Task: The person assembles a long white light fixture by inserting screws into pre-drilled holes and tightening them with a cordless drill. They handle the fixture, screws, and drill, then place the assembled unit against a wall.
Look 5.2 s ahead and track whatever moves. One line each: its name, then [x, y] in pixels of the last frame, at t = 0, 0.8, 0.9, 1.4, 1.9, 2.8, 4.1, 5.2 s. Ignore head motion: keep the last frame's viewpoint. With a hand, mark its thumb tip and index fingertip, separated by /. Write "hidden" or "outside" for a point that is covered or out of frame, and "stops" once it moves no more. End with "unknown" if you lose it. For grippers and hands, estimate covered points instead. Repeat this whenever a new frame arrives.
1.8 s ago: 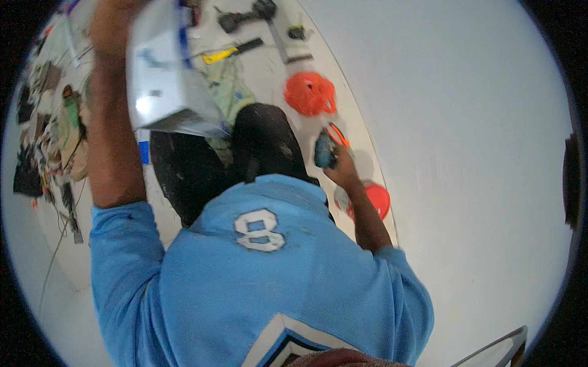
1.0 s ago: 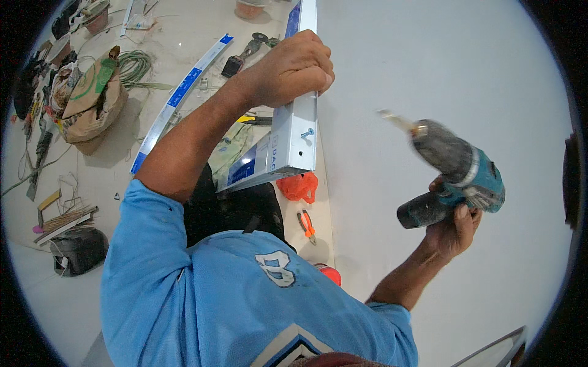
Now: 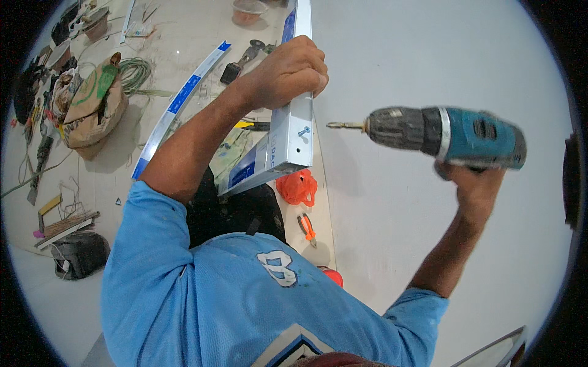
white aluminium frame with blue labels: [291, 112] [293, 116] [293, 116] [295, 118] [291, 116] [299, 118] [296, 111] [270, 125]
teal cordless drill: [452, 138] [431, 85] [429, 83] [428, 79] [421, 53] [423, 70] [415, 65] [309, 72]
left hand: [311, 92]/[307, 92] [314, 89]/[309, 88] [311, 87]/[306, 87] [322, 90]/[313, 90] [321, 86]/[316, 85] [311, 78]/[320, 71] [282, 124]/[285, 107] [252, 164]/[257, 122]
right hand: [434, 158]/[461, 123] [428, 117]/[440, 78] [426, 116]/[439, 77] [428, 114]/[440, 69] [436, 90]/[441, 49] [430, 93]/[432, 53] [431, 97]/[437, 65] [404, 86]/[401, 35]

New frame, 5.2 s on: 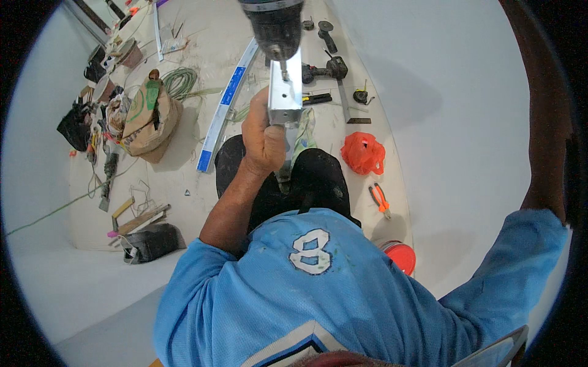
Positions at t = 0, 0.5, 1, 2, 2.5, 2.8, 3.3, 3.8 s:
white aluminium frame with blue labels: [286, 87] [271, 72] [268, 74] [262, 83] [277, 77] [297, 73] [300, 73] [321, 69]
teal cordless drill: [274, 20] [365, 136] [382, 167] [369, 196] stops
silver screw: hidden [257, 85] [246, 89] [249, 104] [272, 98] [298, 91] [305, 91] [341, 87]
left hand: [270, 127]/[277, 89] [293, 129]/[262, 100] [291, 122]/[272, 109] [275, 152]/[251, 122] [277, 147]/[272, 126] [287, 140]/[282, 109] [284, 139]/[282, 111] [309, 145]/[299, 111]
right hand: outside [407, 14]/outside [364, 174]/[371, 170] [353, 175]/[356, 160] [294, 150]/[303, 99] [298, 140]/[313, 99] [301, 139]/[309, 102] [328, 140]/[323, 121]

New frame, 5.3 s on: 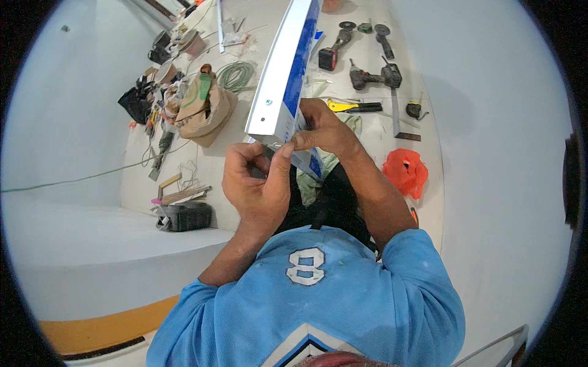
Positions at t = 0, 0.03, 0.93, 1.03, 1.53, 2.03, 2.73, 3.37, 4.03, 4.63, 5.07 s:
white aluminium frame with blue labels: [283, 87] [279, 86] [268, 94] [268, 95] [283, 92] [304, 77] [310, 75] [300, 72] [300, 74] [296, 78] [283, 72]
silver screw: [268, 102] [265, 102] [249, 112] [251, 113] [276, 115] [308, 101] [328, 92] [318, 94] [315, 97] [296, 99] [279, 99]
left hand: [286, 146]/[263, 152] [284, 147]/[262, 152] [268, 154]/[253, 151] [265, 158]/[255, 153] [270, 174]/[267, 151] [279, 169]/[277, 148] [289, 162]/[286, 139] [279, 156]/[276, 106] [274, 177]/[278, 139] [280, 144]/[268, 84] [299, 159]/[261, 69]
right hand: [293, 145]/[274, 120] [291, 145]/[272, 120] [284, 152]/[260, 121] [282, 154]/[261, 121] [298, 155]/[273, 119] [303, 155]/[284, 108] [321, 146]/[319, 98] [311, 144]/[319, 106] [306, 152]/[311, 97] [301, 141]/[299, 108] [294, 145]/[297, 110]

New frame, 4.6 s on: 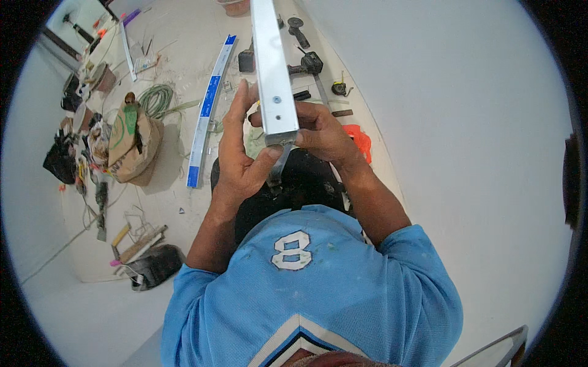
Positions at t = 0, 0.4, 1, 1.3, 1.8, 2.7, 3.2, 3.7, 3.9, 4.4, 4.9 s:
white aluminium frame with blue labels: [274, 78] [263, 74] [282, 69] [261, 69] [260, 93] [275, 78] [275, 71] stops
long silver screw: hidden hidden hidden hidden hidden [315, 98] [276, 102] [274, 109] [273, 108] [277, 108] [277, 109]
silver screw: [277, 99] [263, 101] [252, 103] [243, 104] [251, 122] [282, 101] [287, 93] [289, 91] [291, 91] [291, 89] hidden
left hand: [277, 146]/[244, 88] [305, 154]/[259, 69] [280, 148]/[265, 81] [275, 147]/[270, 101] [264, 105]/[278, 128] [270, 134]/[293, 134] [254, 143]/[303, 115] [257, 143]/[306, 115] stops
right hand: [293, 139]/[269, 110] [283, 145]/[267, 112] [355, 169]/[357, 169] [348, 178]/[350, 177] [317, 154]/[323, 153] [349, 88]/[343, 70] [305, 80]/[287, 73] [300, 89]/[284, 87] [299, 85]/[281, 82] [297, 81]/[281, 77] [292, 96]/[278, 96]

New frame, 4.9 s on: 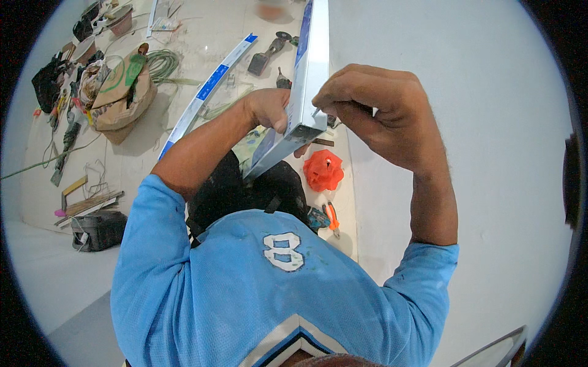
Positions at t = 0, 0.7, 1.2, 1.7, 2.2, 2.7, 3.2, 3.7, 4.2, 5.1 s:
white aluminium frame with blue labels: [309, 81] [304, 81] [304, 77] [305, 80] [306, 87] [302, 99] [297, 84] [303, 84] [309, 85] [317, 71]
teal cordless drill: [317, 219] [317, 219] [317, 219] [317, 219] [316, 218] [317, 221] [426, 181] [443, 165] [429, 149] [425, 129]
long silver screw: [317, 111] [310, 115] [311, 113] [305, 109] [299, 106] [294, 136] [289, 161] [298, 166] [309, 166] [326, 161]
silver screw: hidden hidden hidden hidden [304, 93] [297, 118] [291, 147] [299, 154] hidden hidden
left hand: [271, 133]/[314, 128] [273, 130]/[316, 127] [271, 132]/[316, 127] [312, 61]/[324, 73] [321, 71]/[319, 77] [326, 80]/[318, 93] [319, 108]/[295, 108] [320, 112]/[287, 113] [325, 113]/[293, 112] [333, 109]/[302, 109]
right hand: [332, 106]/[324, 101] [319, 113]/[314, 108] [321, 111]/[316, 106] [317, 117]/[316, 110] [320, 216]/[327, 214] [308, 227]/[329, 223] [427, 212]/[421, 187] [459, 214]/[418, 146] [450, 208]/[397, 137] [462, 199]/[387, 103]

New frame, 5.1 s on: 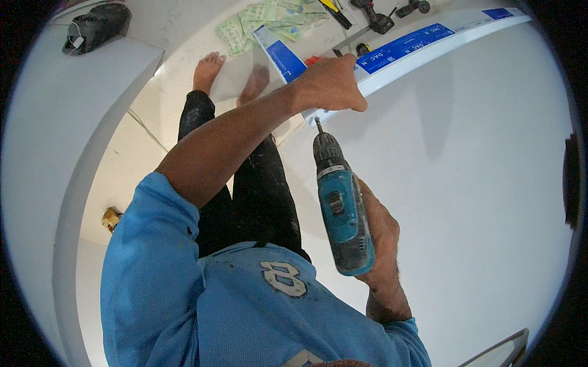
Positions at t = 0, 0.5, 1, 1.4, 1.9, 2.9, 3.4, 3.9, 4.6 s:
teal cordless drill: [341, 206] [345, 204] [375, 190] [369, 191] [363, 202] [359, 203] [355, 204] [363, 195] [360, 202]
right hand: [322, 232]/[353, 175] [324, 227]/[353, 175] [346, 219]/[356, 181] [342, 222]/[352, 180] [350, 218]/[356, 179] [343, 226]/[360, 171] [342, 225]/[358, 166] [346, 213]/[379, 162] [340, 219]/[378, 164]

